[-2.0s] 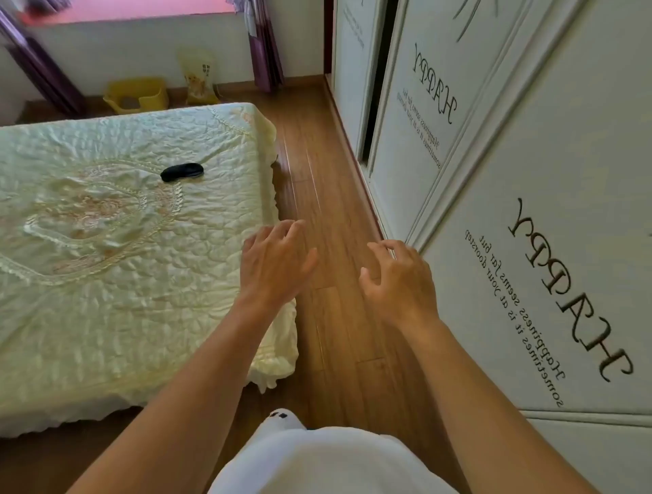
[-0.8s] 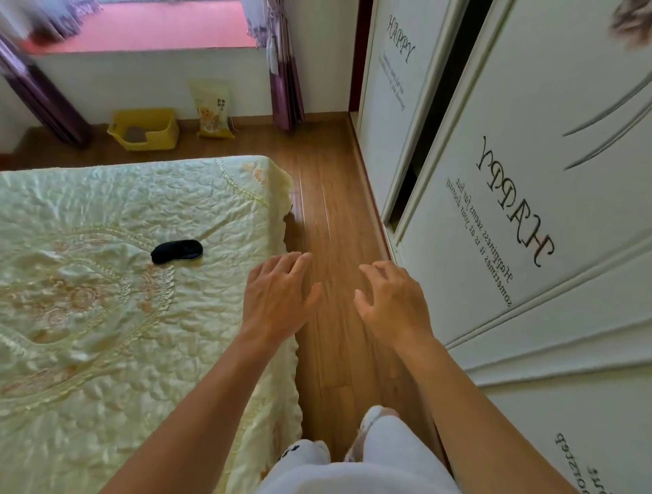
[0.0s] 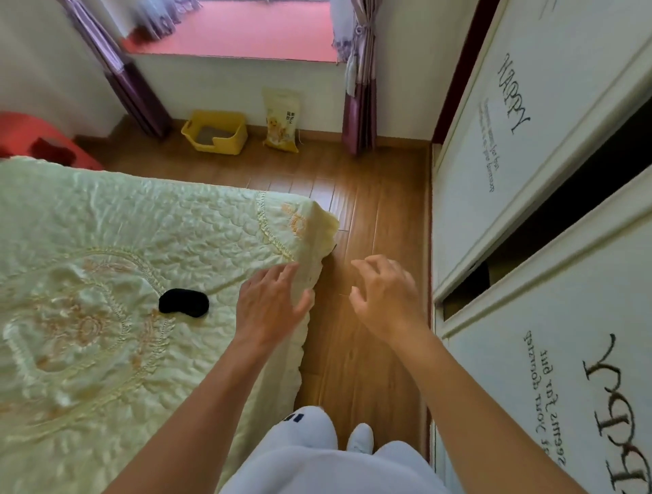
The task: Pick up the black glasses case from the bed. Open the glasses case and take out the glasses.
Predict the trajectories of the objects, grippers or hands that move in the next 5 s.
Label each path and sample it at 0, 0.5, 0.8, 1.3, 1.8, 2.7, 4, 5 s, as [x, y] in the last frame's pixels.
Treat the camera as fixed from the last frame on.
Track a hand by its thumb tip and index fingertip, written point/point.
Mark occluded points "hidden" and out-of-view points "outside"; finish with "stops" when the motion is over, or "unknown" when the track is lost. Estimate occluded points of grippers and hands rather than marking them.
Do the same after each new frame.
black and pale green eye mask (glasses case): [183, 303] [183, 303] [183, 303] [183, 303] [183, 303] [186, 306] [76, 202] [74, 200]
left hand: [309, 291]/[297, 265] [248, 221]/[234, 212] [196, 206]/[181, 203] [157, 265]/[140, 276] [181, 301]/[169, 304] [186, 300]/[178, 311] [74, 193]/[85, 200] [56, 185]/[64, 194]
right hand: [354, 288]/[355, 262] [275, 208]/[270, 190] [228, 185]/[219, 171] [185, 224]/[170, 220] [205, 265]/[190, 266] [167, 305]/[167, 297] [42, 190]/[33, 188] [91, 162]/[43, 173]

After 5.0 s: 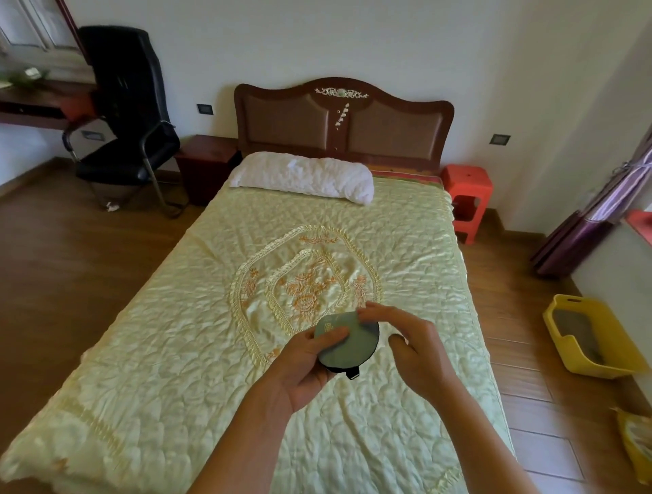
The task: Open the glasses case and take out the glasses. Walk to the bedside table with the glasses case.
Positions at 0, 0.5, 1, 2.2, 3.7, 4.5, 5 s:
black and pale green eye mask (glasses case): [346, 341] [345, 363] [326, 374] outside outside outside outside
left hand: [347, 333]/[351, 328] [347, 361]/[348, 355] [327, 366]/[329, 363] outside outside outside outside
right hand: [396, 343]/[359, 315] [385, 346]/[376, 346] [354, 372]/[344, 373] outside outside outside outside

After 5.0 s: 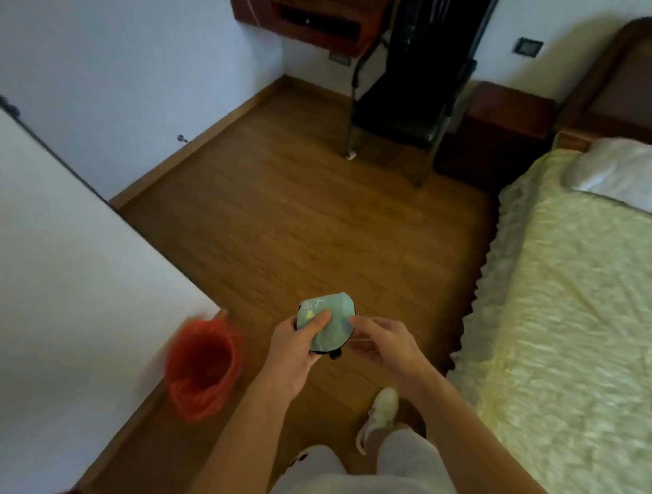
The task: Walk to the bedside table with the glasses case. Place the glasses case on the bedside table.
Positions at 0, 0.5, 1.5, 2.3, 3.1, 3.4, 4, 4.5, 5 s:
black and pale green eye mask (glasses case): [327, 323] [448, 198] [513, 76] [576, 35] [578, 12] [570, 5] [554, 32] [523, 89] [518, 108]
left hand: [329, 318]/[325, 313] [457, 190]/[450, 191] [520, 67]/[514, 72] [583, 28]/[579, 32] [583, 6]/[578, 14] outside/[569, 7] [556, 28]/[552, 33] [522, 89]/[520, 87] [516, 105]/[511, 108]
right hand: [348, 319]/[344, 330] [468, 203]/[458, 215] [530, 71]/[515, 94] [590, 34]/[579, 45] [596, 8]/[582, 26] [586, 6]/[579, 18] [566, 30]/[558, 40] [534, 101]/[533, 104] [521, 120]/[525, 117]

